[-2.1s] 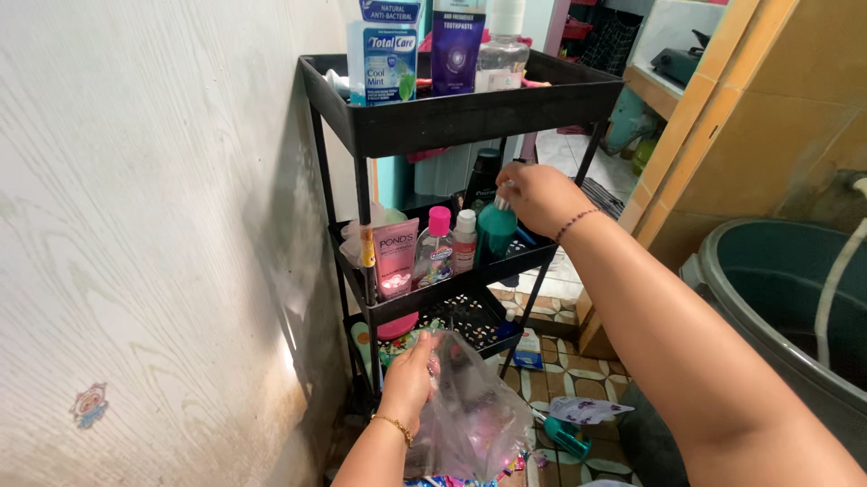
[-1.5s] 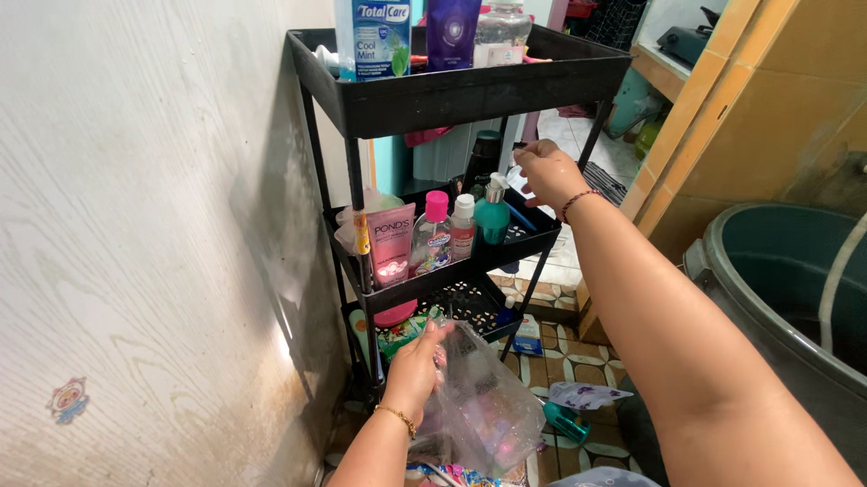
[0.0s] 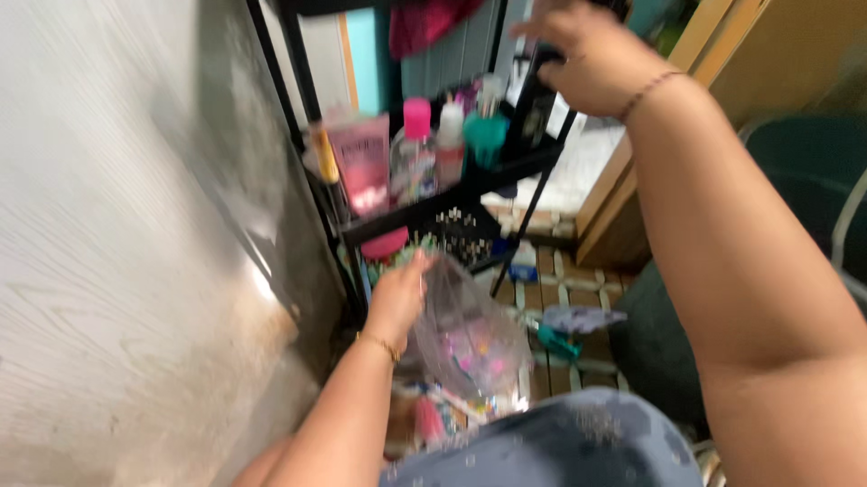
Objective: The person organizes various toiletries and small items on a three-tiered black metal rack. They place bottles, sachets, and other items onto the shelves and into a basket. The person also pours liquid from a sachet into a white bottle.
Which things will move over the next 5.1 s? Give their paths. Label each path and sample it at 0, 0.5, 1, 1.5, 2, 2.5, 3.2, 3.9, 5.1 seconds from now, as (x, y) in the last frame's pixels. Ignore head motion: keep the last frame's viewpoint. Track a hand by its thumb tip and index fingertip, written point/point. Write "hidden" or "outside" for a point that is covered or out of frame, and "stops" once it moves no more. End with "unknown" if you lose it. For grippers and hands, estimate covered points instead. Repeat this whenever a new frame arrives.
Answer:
clear plastic bag: (467, 331) (465, 330) (454, 329) (445, 316) (453, 329) (447, 324) (447, 307) (439, 304) (474, 341)
small purple bottle: hidden hidden (445, 325) (487, 243) (510, 222) (588, 136) (417, 70) hidden hidden
left hand: (418, 253)/(439, 264) (437, 269)/(464, 276) (419, 265)/(430, 269) (410, 253)/(423, 260) (416, 259)/(429, 266) (415, 248)/(426, 255) (416, 237)/(424, 246) (416, 237)/(418, 244) (457, 294)/(479, 285)
right hand: (547, 68)/(516, 28) (428, 355)/(426, 347) (465, 344)/(455, 323) (501, 250)/(486, 233) (513, 216)/(543, 177) (610, 166)/(648, 154) (433, 68)/(425, 44) (475, 40)/(463, 26) (449, 315)/(463, 302)

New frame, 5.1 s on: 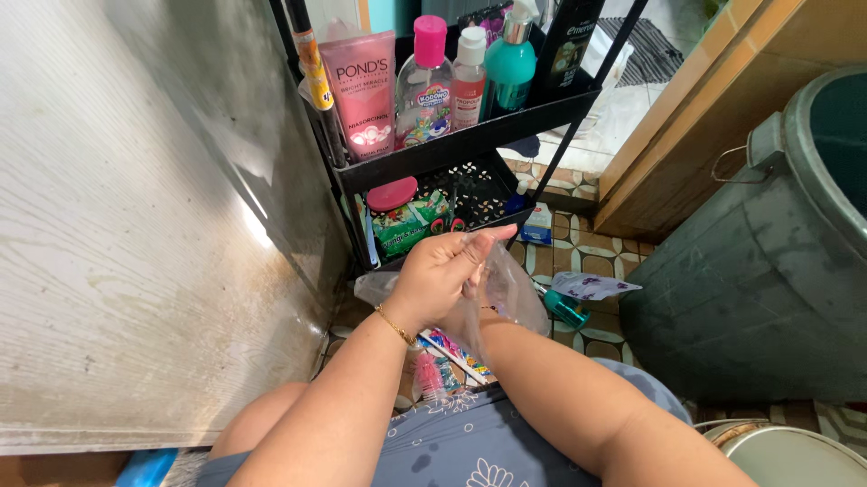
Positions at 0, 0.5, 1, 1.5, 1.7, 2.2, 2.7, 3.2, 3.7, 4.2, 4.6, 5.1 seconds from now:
clear plastic bag: (499, 291) (448, 331) (472, 311) (498, 294) (488, 282) (495, 268) (479, 256) (477, 269) (477, 342) (473, 315) (462, 306) (457, 298)
dark green Kahf tube: hidden (452, 273) (496, 174) outside outside outside outside outside hidden hidden hidden hidden
left hand: (485, 238)/(510, 231) (417, 200)/(418, 196) (490, 245)/(468, 200) (490, 216)/(480, 174) (484, 212)/(473, 180) (479, 220)/(469, 186) (471, 217)/(460, 183) (470, 213)/(464, 185) (497, 266)/(488, 232) (464, 235)/(463, 233) (448, 235)/(453, 220) (440, 229)/(449, 218)
right hand: (468, 264)/(485, 251) (457, 272)/(454, 255) (505, 158)/(507, 149) outside unknown

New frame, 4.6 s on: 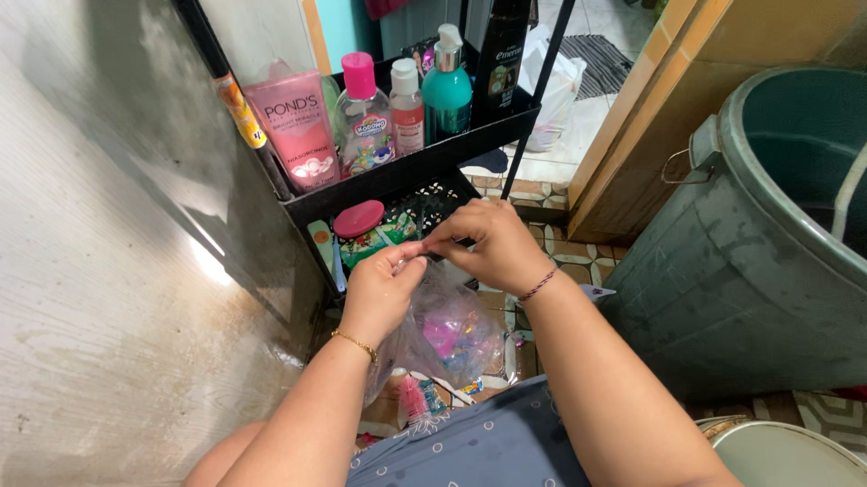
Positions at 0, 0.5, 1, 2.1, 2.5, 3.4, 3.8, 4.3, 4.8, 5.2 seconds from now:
clear plastic bag: (440, 325) (436, 317) (457, 312) (423, 329) (420, 326) (423, 330) (440, 335) (421, 331) (436, 314) (466, 292)
blue razor: hidden hidden hidden (464, 251) (459, 244) (454, 236) (420, 242) (371, 248) (388, 225) (638, 116)
left hand: (422, 260)/(427, 245) (414, 254)/(423, 243) (447, 304)/(467, 258) (397, 316)/(404, 288) (399, 323)/(407, 293) (401, 326)/(411, 298) (416, 337)/(426, 327) (391, 324)/(410, 311) (404, 300)/(415, 275) (432, 265)/(443, 216)
right hand: (440, 251)/(438, 244) (497, 254)/(513, 225) (446, 296)/(443, 281) (487, 266)/(480, 251) (481, 263)/(475, 248) (466, 260)/(462, 247) (411, 257)/(422, 237) (361, 271)/(376, 244) (394, 235)/(387, 219) (664, 106)/(642, 118)

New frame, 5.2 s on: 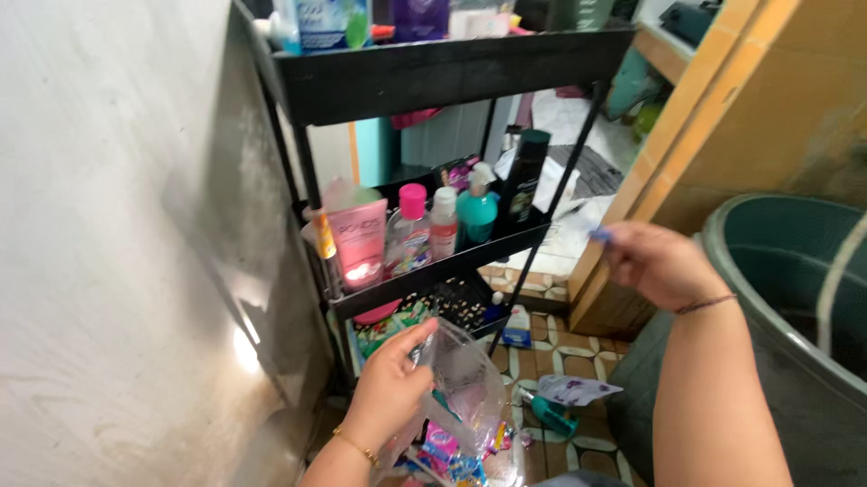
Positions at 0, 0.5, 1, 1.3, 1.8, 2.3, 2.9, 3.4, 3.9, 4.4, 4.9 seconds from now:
clear plastic bag: (458, 399) (469, 388) (461, 386) (467, 386) (475, 401) (514, 398) (441, 403) (451, 412) (469, 366) (465, 372) (463, 412)
white Enzim toothpaste tube with red cap: hidden hidden hidden hidden hidden hidden (485, 370) (467, 308) (473, 307) (473, 306) (462, 313)
red toothbrush: hidden hidden hidden hidden hidden hidden (464, 333) (577, 266) outside (620, 25) hidden
left hand: (425, 372)/(435, 323) (432, 369)/(442, 321) (432, 367)/(438, 320) (432, 363)/(437, 315) (462, 388)/(485, 330) (499, 412)/(528, 349) (430, 350)/(433, 315) (456, 337)/(451, 339) (460, 341)/(460, 346) (460, 339)/(460, 345) (453, 344)/(456, 351)
right hand: (618, 229)/(602, 236) (526, 181)/(535, 181) (536, 189)/(531, 192) (556, 147)/(552, 155) (452, 388)/(444, 388) (447, 407)/(441, 396) (482, 371)/(475, 360) (594, 254)/(573, 266) outside outside/(614, 20) (658, 11)/outside

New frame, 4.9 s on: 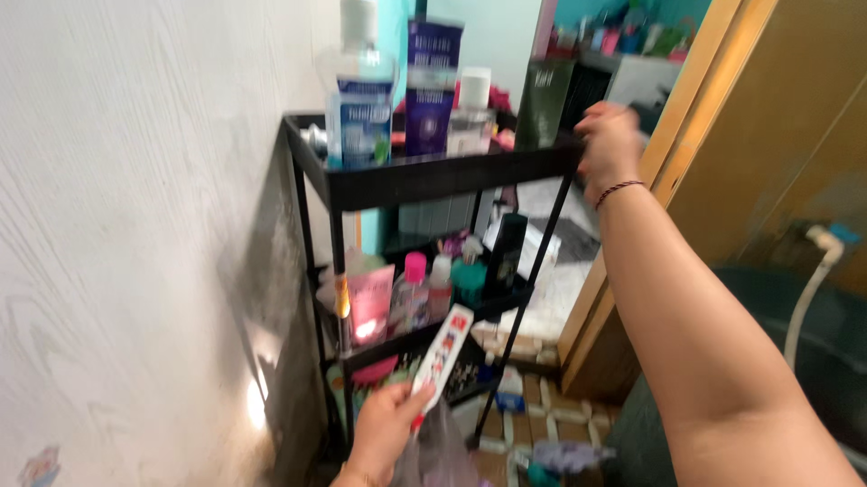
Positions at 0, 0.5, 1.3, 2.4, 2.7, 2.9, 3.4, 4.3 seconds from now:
clear plastic bag: (436, 453) (431, 472) (435, 436) (457, 429) (447, 442) (446, 443) (451, 438) (455, 405)
white Enzim toothpaste tube with red cap: (440, 358) (451, 358) (486, 345) hidden hidden hidden hidden hidden
teal toothbrush: hidden hidden hidden hidden hidden (469, 423) (631, 231) (563, 132)
left hand: (430, 387)/(434, 395) (442, 382)/(438, 388) (415, 396)/(420, 348) (435, 415)/(447, 362) (431, 408)/(435, 359) (430, 402)/(436, 353) (432, 407)/(441, 362) (431, 409)/(438, 368)
right hand: (593, 120)/(596, 107) (470, 346)/(480, 316) (513, 331)/(513, 321) (405, 457)/(399, 454) (447, 463)/(441, 461) (469, 414)/(464, 412) (628, 216)/(632, 186) (556, 105)/(557, 96)

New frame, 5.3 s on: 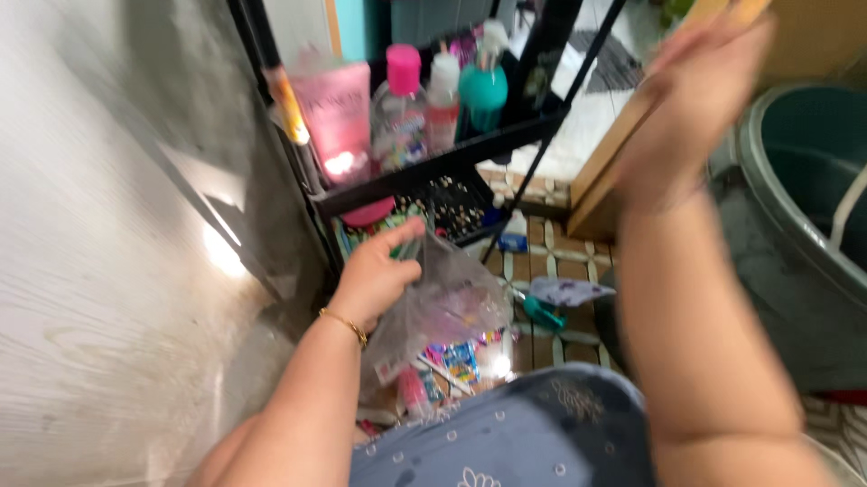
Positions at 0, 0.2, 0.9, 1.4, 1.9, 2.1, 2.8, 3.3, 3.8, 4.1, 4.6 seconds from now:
clear plastic bag: (433, 304) (433, 309) (460, 314) (451, 315) (440, 313) (424, 326) (338, 362) (348, 378) (367, 364) (360, 360) (351, 361)
white Enzim toothpaste tube with red cap: (393, 365) (388, 354) (460, 327) (459, 329) (430, 347) (416, 355) (325, 372) (322, 390) hidden hidden hidden
small teal pump bottle: (540, 313) (540, 313) (540, 313) (517, 297) (510, 303) (466, 261) (350, 360) (343, 372) (350, 364) (361, 362) (358, 366)
pink and white bottle brush: (413, 392) (413, 392) (413, 392) (413, 392) (413, 392) (413, 392) (413, 392) (413, 392) (429, 302) (345, 385) (335, 386)
left hand: (415, 273)/(423, 225) (412, 281)/(418, 232) (423, 330)/(424, 300) (414, 319)/(410, 298) (410, 329)/(404, 285) (396, 345)/(392, 294) (305, 380)/(292, 326) (310, 394)/(304, 339) (346, 394)/(329, 331) (329, 398)/(312, 341) (319, 390)/(301, 337)
right hand: (675, 95)/(629, 97) (468, 290)/(461, 246) (538, 324)/(532, 326) (525, 354)/(545, 329) (522, 349)/(528, 340) (550, 326)/(523, 310) (434, 351)/(427, 346) (442, 413)/(427, 398) (424, 325)/(411, 308) (416, 328)/(402, 314) (469, 397)/(478, 394)

